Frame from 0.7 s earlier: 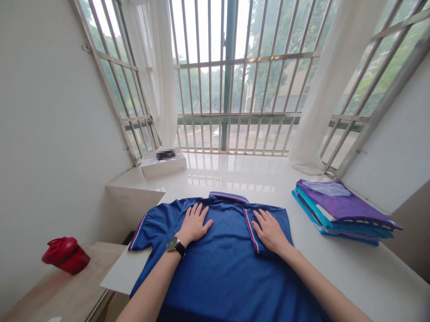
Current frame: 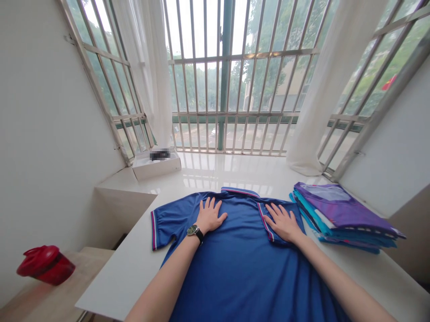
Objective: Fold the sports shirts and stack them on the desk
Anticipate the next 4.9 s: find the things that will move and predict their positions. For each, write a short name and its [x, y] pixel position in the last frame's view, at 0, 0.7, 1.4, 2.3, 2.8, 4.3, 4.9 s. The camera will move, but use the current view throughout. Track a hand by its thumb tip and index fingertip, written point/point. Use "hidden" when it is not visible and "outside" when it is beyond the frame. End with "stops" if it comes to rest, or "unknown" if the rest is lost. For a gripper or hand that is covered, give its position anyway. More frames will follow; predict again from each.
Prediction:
left hand: [227, 214]/[221, 202] [185, 214]/[181, 203] [162, 213]/[153, 218] [169, 214]/[166, 206] [190, 202]/[183, 188] [220, 202]/[216, 200] [219, 199]/[215, 199]

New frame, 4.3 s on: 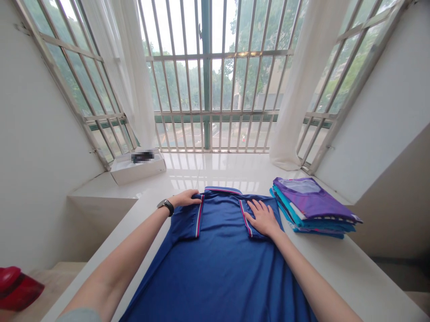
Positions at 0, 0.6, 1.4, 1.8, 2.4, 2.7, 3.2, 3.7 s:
navy blue polo shirt: [222, 259] [224, 258] [224, 257] [225, 253] [224, 256] [224, 258] [226, 268] [223, 282]
left hand: [202, 202]/[199, 201] [202, 199]/[198, 199] [202, 209]/[200, 199] [200, 203]/[200, 196] [198, 208]/[200, 200] [198, 209]/[200, 199] stops

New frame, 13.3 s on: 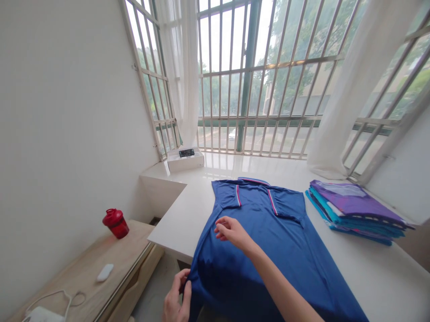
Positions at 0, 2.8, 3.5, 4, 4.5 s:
navy blue polo shirt: [263, 243] [263, 233] [262, 241] stops
left hand: [189, 281]/[190, 274] [208, 253]/[210, 261] [231, 183]/[232, 185] [237, 186]/[236, 186] [238, 184]/[238, 183]
right hand: [213, 228]/[215, 228] [227, 210]/[224, 209] [241, 205]/[241, 206] [244, 206]/[241, 205] [244, 204]/[242, 202]

